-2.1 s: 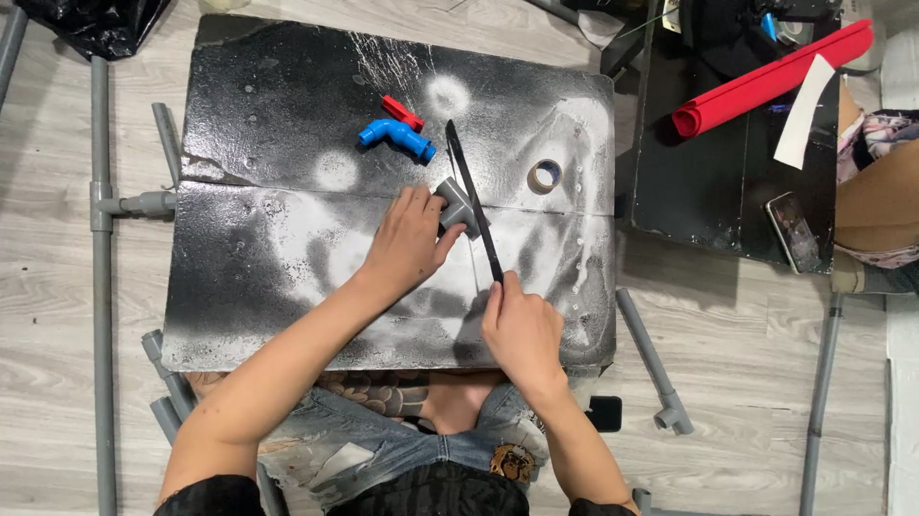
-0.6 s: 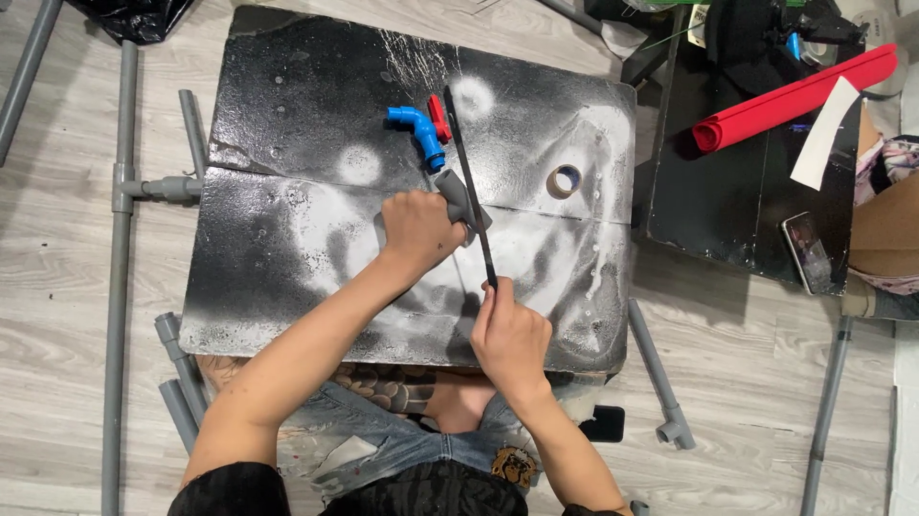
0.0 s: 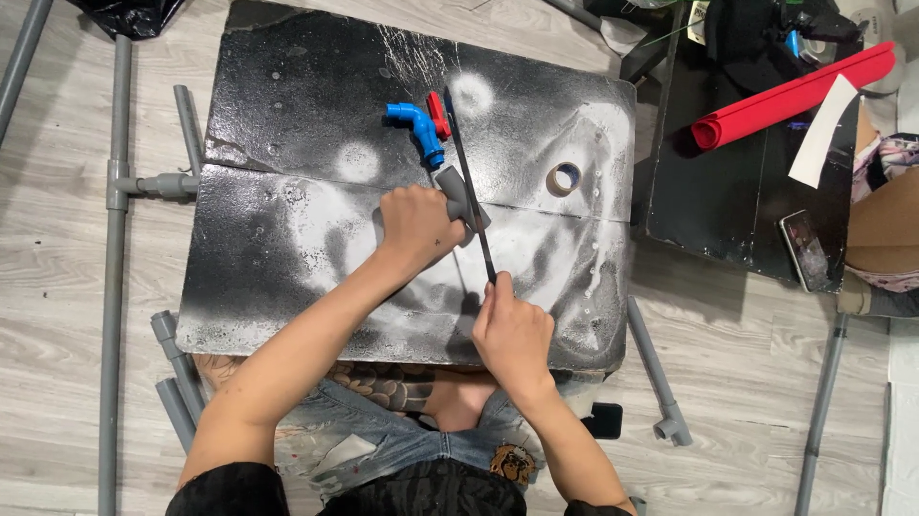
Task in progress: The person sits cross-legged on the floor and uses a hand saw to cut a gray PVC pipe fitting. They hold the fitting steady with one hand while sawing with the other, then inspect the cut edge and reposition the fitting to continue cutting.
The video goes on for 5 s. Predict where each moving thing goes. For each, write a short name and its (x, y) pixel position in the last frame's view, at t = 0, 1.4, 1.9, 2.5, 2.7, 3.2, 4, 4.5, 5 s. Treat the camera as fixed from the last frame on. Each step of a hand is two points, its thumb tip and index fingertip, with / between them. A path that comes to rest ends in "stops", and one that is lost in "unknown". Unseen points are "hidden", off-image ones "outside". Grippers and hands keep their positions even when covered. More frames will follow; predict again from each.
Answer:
black hand saw blade: (470, 189) (471, 191) (463, 153) (464, 167) (471, 176) (471, 180) (466, 164) (470, 179) (471, 176)
right hand: (495, 289)/(493, 298) (488, 292)/(485, 304) (486, 257)/(479, 269) (486, 271)/(483, 284) (490, 280)/(484, 293) (491, 279)/(485, 293) (486, 267)/(484, 283) (492, 280)/(487, 293) (487, 277)/(483, 294)

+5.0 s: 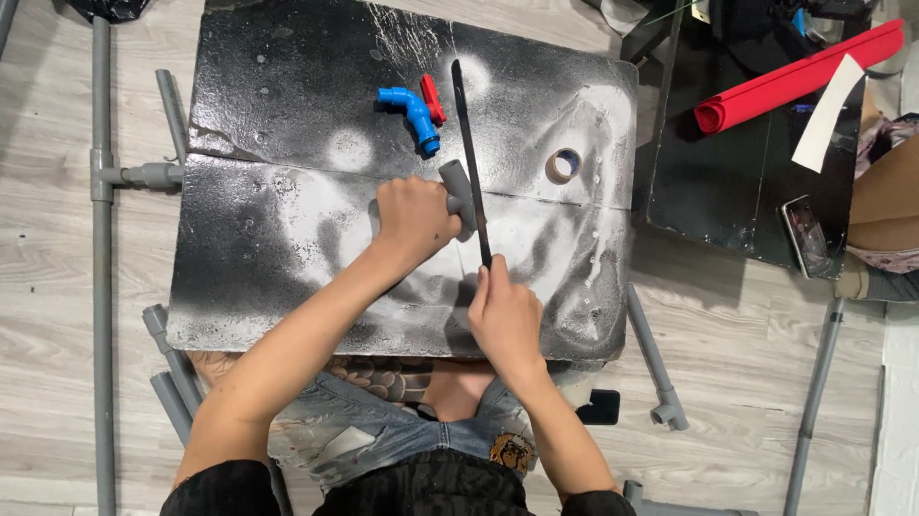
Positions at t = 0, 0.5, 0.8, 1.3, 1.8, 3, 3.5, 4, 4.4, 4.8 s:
black hand saw blade: (470, 163) (474, 165) (476, 165) (479, 176) (480, 173) (475, 157) (551, 86) (527, 75) (540, 70) (546, 74)
gray PVC tee fitting: (458, 192) (457, 193) (457, 194) (459, 194) (458, 197) (456, 200) (458, 183) (461, 189) (440, 164) (464, 181)
left hand: (450, 205)/(428, 217) (457, 201)/(429, 218) (445, 202)/(428, 219) (450, 201)/(430, 219) (451, 201)/(430, 222) (439, 204)/(429, 224) (482, 220)/(449, 198) (481, 205)/(456, 170) (456, 188)/(454, 137) (465, 193)/(464, 171)
right hand: (486, 268)/(483, 285) (485, 267)/(478, 287) (487, 264)/(473, 282) (486, 276)/(478, 298) (487, 269)/(470, 294) (486, 249)/(471, 275) (546, 175)/(531, 190) (527, 174)/(516, 185) (532, 174)/(518, 183) (536, 171)/(521, 180)

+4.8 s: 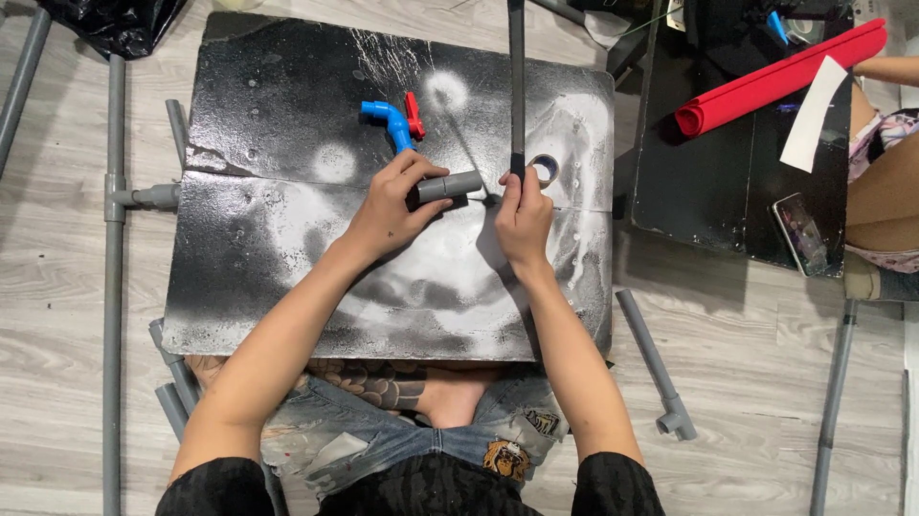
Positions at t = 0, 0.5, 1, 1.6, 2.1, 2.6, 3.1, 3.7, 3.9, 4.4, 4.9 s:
black hand saw blade: (517, 83) (516, 80) (522, 80) (482, 83) (419, 108) (416, 122) (417, 122) (417, 122) (417, 123) (418, 119) (422, 127)
gray PVC tee fitting: (447, 186) (443, 187) (444, 187) (438, 175) (437, 162) (426, 155) (427, 157) (431, 164) (431, 164) (432, 163) (434, 177)
left hand: (449, 197)/(446, 176) (442, 202)/(441, 165) (436, 200)/(429, 170) (433, 172)/(420, 155) (438, 167)/(417, 151) (421, 155)/(403, 143) (424, 158)/(409, 143) (431, 164)/(418, 151) (431, 164)/(418, 151) (427, 156)/(407, 147) (433, 164)/(416, 155)
right hand: (515, 174)/(502, 184) (513, 175)/(501, 186) (516, 175)/(503, 185) (496, 184)/(485, 194) (468, 205)/(464, 211) (465, 215)/(463, 219) stops

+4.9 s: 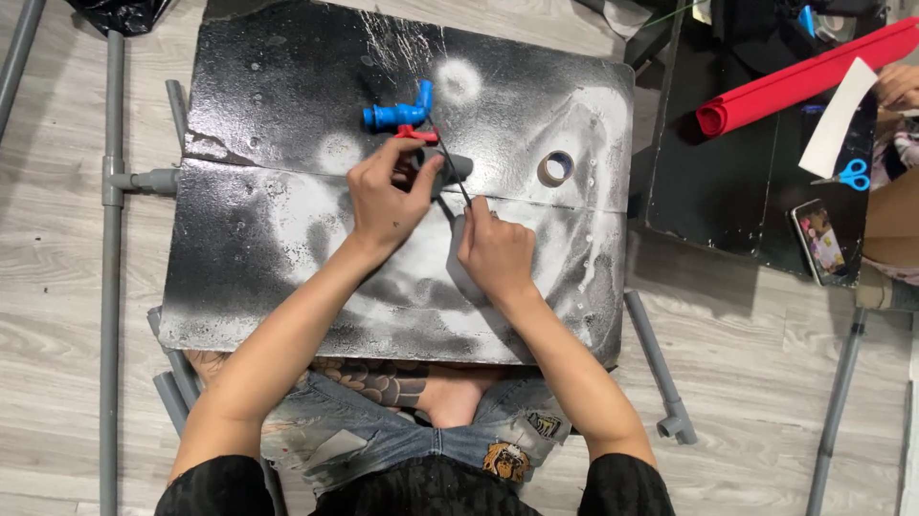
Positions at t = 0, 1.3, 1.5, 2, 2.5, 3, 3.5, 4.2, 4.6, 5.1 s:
black hand saw blade: (429, 115) (420, 113) (422, 116) (415, 130) (421, 128) (413, 108) (414, 116) stops
gray PVC tee fitting: (441, 168) (437, 166) (435, 170) (407, 136) (419, 158) (426, 164) (426, 148) (419, 140) (416, 138) (426, 159)
left hand: (440, 154)/(423, 144) (433, 153)/(417, 144) (433, 152)/(415, 145) (402, 117)/(383, 114) (424, 141)/(405, 138) (422, 150)/(407, 146) (413, 138)/(396, 129) (406, 133)/(387, 124) (405, 132)/(386, 123) (421, 148)/(407, 142)

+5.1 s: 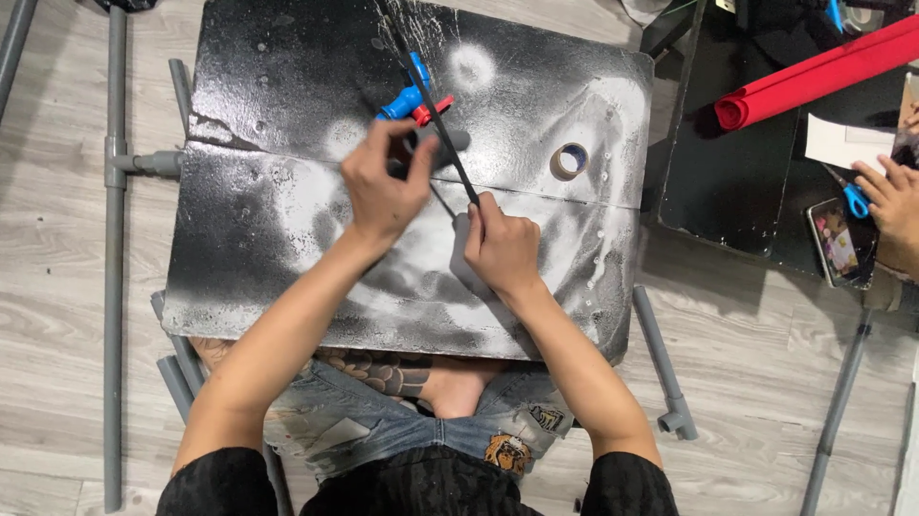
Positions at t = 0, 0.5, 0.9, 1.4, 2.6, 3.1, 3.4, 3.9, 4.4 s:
black hand saw blade: (429, 105) (437, 102) (424, 107) (443, 101) (440, 101) (433, 100) (433, 108) (431, 82) (423, 80)
gray PVC tee fitting: (438, 146) (448, 156) (431, 130) (456, 164) (453, 158) (451, 164) (434, 147) (464, 172) (460, 169)
left hand: (434, 134)/(418, 127) (444, 143)/(425, 132) (423, 119)/(403, 111) (458, 152)/(438, 141) (454, 155)/(432, 148) (456, 153)/(436, 144) (438, 133)/(419, 130) (461, 162)/(437, 154) (451, 156)/(432, 150)

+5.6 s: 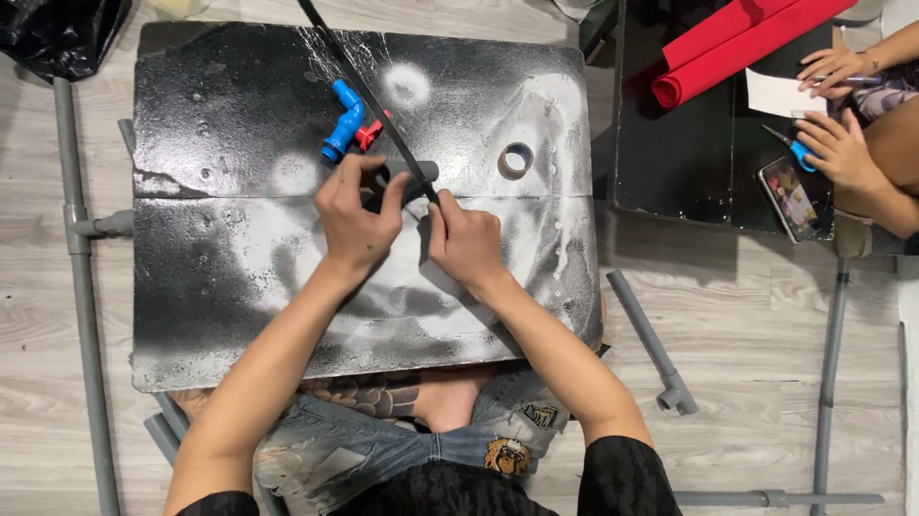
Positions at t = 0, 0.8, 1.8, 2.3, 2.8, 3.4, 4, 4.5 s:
black hand saw blade: (370, 100) (384, 100) (352, 121) (351, 121) (343, 122) (369, 101) (355, 106) (350, 107)
gray PVC tee fitting: (408, 179) (406, 170) (352, 139) (349, 135) (337, 130) (405, 174) (399, 179) (396, 178)
left hand: (408, 170)/(385, 164) (415, 164)/(391, 159) (352, 133)/(327, 129) (345, 127)/(320, 131) (326, 119)/(312, 124) (402, 174)/(384, 172) (400, 175)/(375, 170) (396, 173)/(373, 170)
right hand: (434, 205)/(436, 218) (434, 205)/(437, 214) (418, 214)/(420, 227) (420, 214)/(423, 227) (419, 215)/(421, 230) (429, 208)/(430, 218) stops

